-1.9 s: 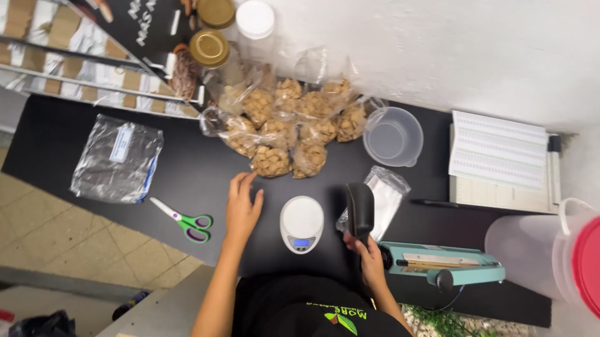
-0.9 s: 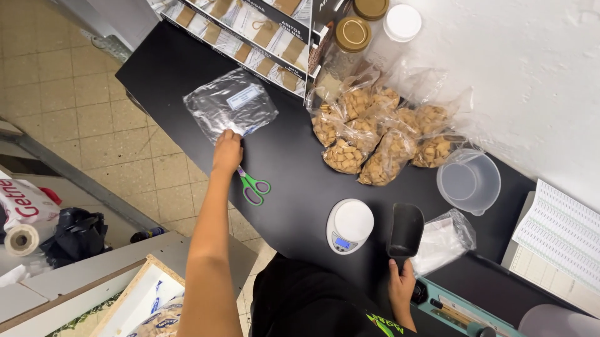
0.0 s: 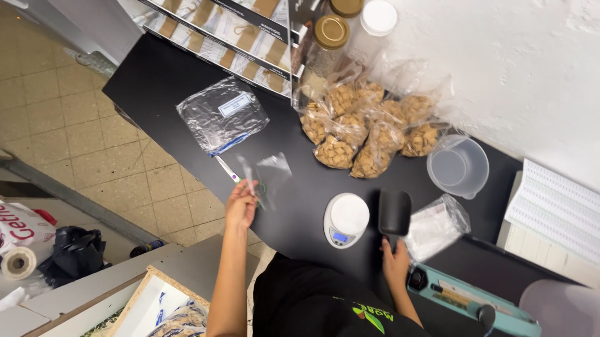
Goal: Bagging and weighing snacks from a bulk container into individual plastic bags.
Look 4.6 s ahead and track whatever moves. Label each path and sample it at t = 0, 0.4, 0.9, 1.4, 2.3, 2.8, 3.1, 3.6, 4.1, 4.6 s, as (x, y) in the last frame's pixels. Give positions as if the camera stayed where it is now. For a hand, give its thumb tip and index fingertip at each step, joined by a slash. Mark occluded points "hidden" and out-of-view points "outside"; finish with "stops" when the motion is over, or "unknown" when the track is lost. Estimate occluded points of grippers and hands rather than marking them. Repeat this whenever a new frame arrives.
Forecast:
black plastic scoop: (395, 217) (383, 215) (386, 222) stops
small clear plastic bag: (265, 178) (296, 211) (289, 179) (225, 133) hidden hidden hidden hidden hidden hidden
crinkled clear outer wrapper: (436, 227) (436, 227) (436, 227) (427, 235) (380, 205) (359, 220) (346, 229) (332, 229) (301, 227) (247, 129)
stack of clear plastic bags: (434, 229) (434, 229) (434, 229) (427, 235) (381, 199) (362, 219) (350, 227) (346, 223) (381, 202) (379, 201)
left hand: (255, 200)/(249, 179) (286, 215)/(287, 203) (270, 164)/(270, 165) (215, 134)/(209, 133) (337, 235)/(344, 204) (342, 229)/(344, 225) (321, 229)/(327, 227) (311, 228)/(317, 221) (284, 219)/(291, 213) (238, 154)/(220, 143)
right hand: (386, 239)/(387, 245) (373, 239)/(380, 238) (405, 240)/(420, 233) (420, 246)/(437, 246) (390, 223)/(398, 230) (406, 233)/(402, 208) (375, 226)/(373, 213) (374, 211)/(374, 208) (424, 193)/(422, 193) (405, 196)/(404, 194)

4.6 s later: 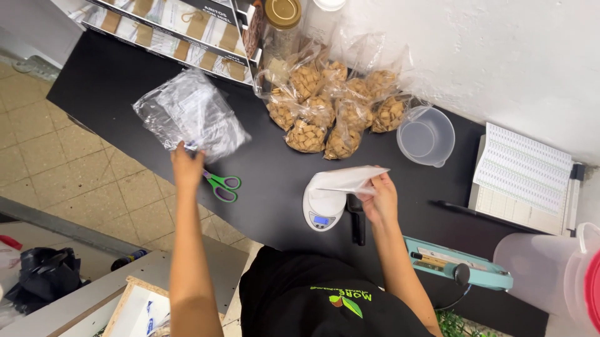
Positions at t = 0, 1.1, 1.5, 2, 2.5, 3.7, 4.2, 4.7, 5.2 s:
stack of clear plastic bags: (349, 180) (273, 230) (220, 211) (178, 112) (186, 113) stops
clear plastic snack bag: hidden hidden (272, 186) (271, 180) (265, 211) outside outside outside outside
left hand: (203, 151)/(182, 141) (238, 231)/(244, 225) (203, 218)/(208, 215) (170, 127)/(173, 125) (226, 180)/(244, 180) outside outside outside outside
right hand: (374, 171)/(373, 170) (307, 185)/(303, 197) (300, 156)/(294, 166) (290, 159)/(290, 163) (274, 177)/(277, 180) (249, 324)/(245, 322) outside outside outside

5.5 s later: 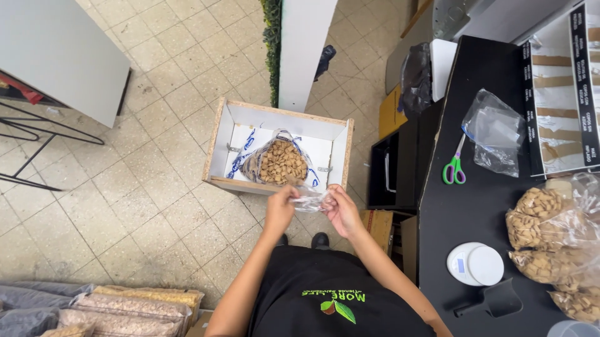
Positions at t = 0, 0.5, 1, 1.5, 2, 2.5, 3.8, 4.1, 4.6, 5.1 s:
black plastic scoop: (497, 301) (497, 301) (497, 301) (497, 301) (497, 301) (497, 301) (461, 201) (350, 189) (287, 155) (292, 146)
clear plastic snack bag: (310, 198) (328, 198) (338, 196) (354, 193) (358, 194) (368, 207) (310, 232) (297, 237) (265, 201) (267, 200)
left hand: (292, 204)/(300, 200) (317, 205)/(314, 195) (323, 192)/(329, 180) (360, 223)/(360, 227) (339, 213)/(337, 202) (355, 209)/(358, 212) (296, 219)/(298, 217) (282, 220)/(280, 218) (260, 177)/(245, 172) (261, 175)/(260, 182)
right hand: (330, 190)/(329, 189) (339, 195)/(341, 186) (321, 226)/(318, 230) (328, 201)/(346, 174) (339, 211)/(350, 207) (354, 226)/(352, 218) (465, 228)/(481, 224) (370, 199)/(375, 191) (303, 170)/(295, 153) (302, 162)/(299, 145)

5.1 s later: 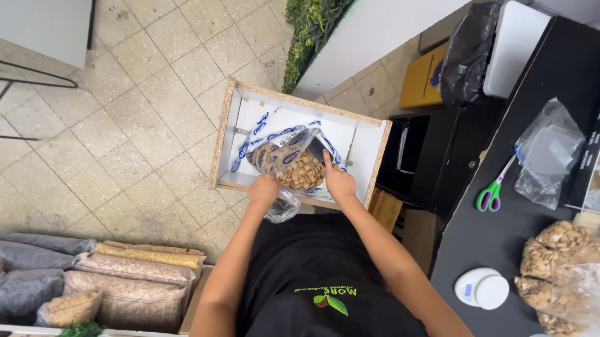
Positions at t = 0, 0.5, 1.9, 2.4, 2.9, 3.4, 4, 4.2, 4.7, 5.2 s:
black plastic scoop: (317, 150) (320, 168) (290, 169) (314, 175) (305, 178) (322, 178) (357, 179) (343, 186) (338, 194) (346, 156)
clear plastic snack bag: (282, 206) (285, 203) (271, 211) (282, 216) (263, 209) (272, 214) (313, 181) (311, 182) (310, 180) (303, 180)
blue-printed bulk bag of snacks: (292, 159) (290, 161) (276, 157) (282, 159) stops
left hand: (277, 177)/(275, 182) (280, 173)/(279, 179) (265, 180)/(263, 184) (286, 184)/(284, 189) (267, 180)/(262, 184) (265, 204)/(266, 200) (307, 192)/(310, 171) (307, 193)/(313, 169) (308, 198)/(316, 172) (294, 200)/(309, 174)
right hand: (327, 172)/(325, 150) (327, 177)/(329, 161) (294, 173)/(296, 161) (326, 178)/(320, 165) (324, 183)/(319, 169) (343, 184)/(336, 170) (379, 183)/(370, 165) (364, 190)/(358, 174) (353, 201)/(357, 182) (349, 182)/(356, 170)

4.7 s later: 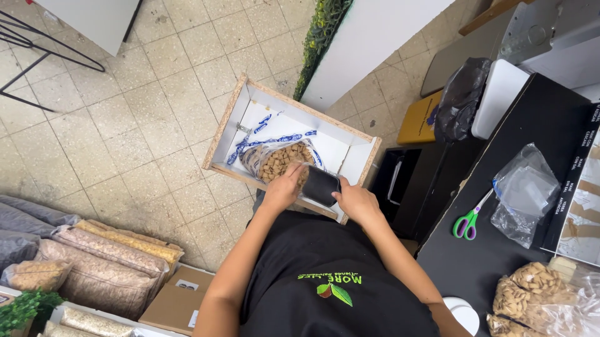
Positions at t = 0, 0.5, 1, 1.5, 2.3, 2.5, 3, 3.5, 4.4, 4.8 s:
black plastic scoop: (322, 186) (333, 151) (319, 148) (375, 174) (550, 309) (554, 308) (472, 221) (317, 177) (322, 181) (315, 181)
clear plastic snack bag: (299, 178) (292, 173) (289, 178) (327, 195) (473, 269) (475, 266) (483, 269) stops
blue-printed bulk bag of snacks: (278, 160) (278, 160) (278, 160) (278, 160) (278, 160) (278, 160) (278, 160) (278, 160) (290, 168) (291, 165)
left hand: (294, 189)/(305, 166) (280, 184)/(297, 162) (278, 180)/(296, 167) (315, 196)/(340, 181) (458, 258)/(479, 253) (394, 226)/(405, 215) (291, 199)/(290, 190) (292, 200)/(296, 198) (314, 204)/(315, 203) (314, 204)/(314, 203)
right hand: (334, 195)/(341, 181) (333, 176)/(342, 168) (301, 178)/(310, 175) (347, 200)/(356, 201) (500, 289)/(504, 298) (503, 291)/(511, 299) (475, 247)/(465, 256) (329, 195)/(334, 190) (329, 188)/(336, 194) (323, 188)/(329, 194)

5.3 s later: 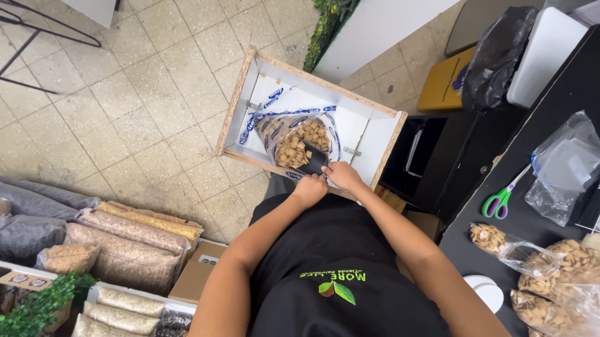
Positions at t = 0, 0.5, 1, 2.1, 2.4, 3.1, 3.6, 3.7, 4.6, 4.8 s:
black plastic scoop: (313, 160) (317, 155) (307, 147) (290, 149) (290, 148) (301, 148) (304, 150) (305, 150) (334, 163) (365, 182)
blue-printed bulk bag of snacks: (296, 142) (288, 139) (286, 138) (279, 138) (278, 138) (284, 136) (286, 134) (287, 133) (289, 138) (289, 138)
left hand: (322, 184)/(322, 184) (290, 153)/(278, 144) (270, 158)/(267, 139) (263, 156)/(256, 139) (256, 156)/(248, 140) (269, 144)/(274, 137) (276, 152)/(281, 134) (274, 149)/(281, 142) (273, 148)/(276, 138) (286, 148)/(290, 131)
right hand: (322, 167)/(327, 174) (324, 164)/(331, 169) (316, 153)/(325, 160) (299, 151)/(311, 157) (302, 153)/(311, 162) (318, 155)/(322, 164) (320, 156)/(323, 166) (320, 158)/(324, 167) (348, 176)/(347, 188) (378, 198)/(373, 211)

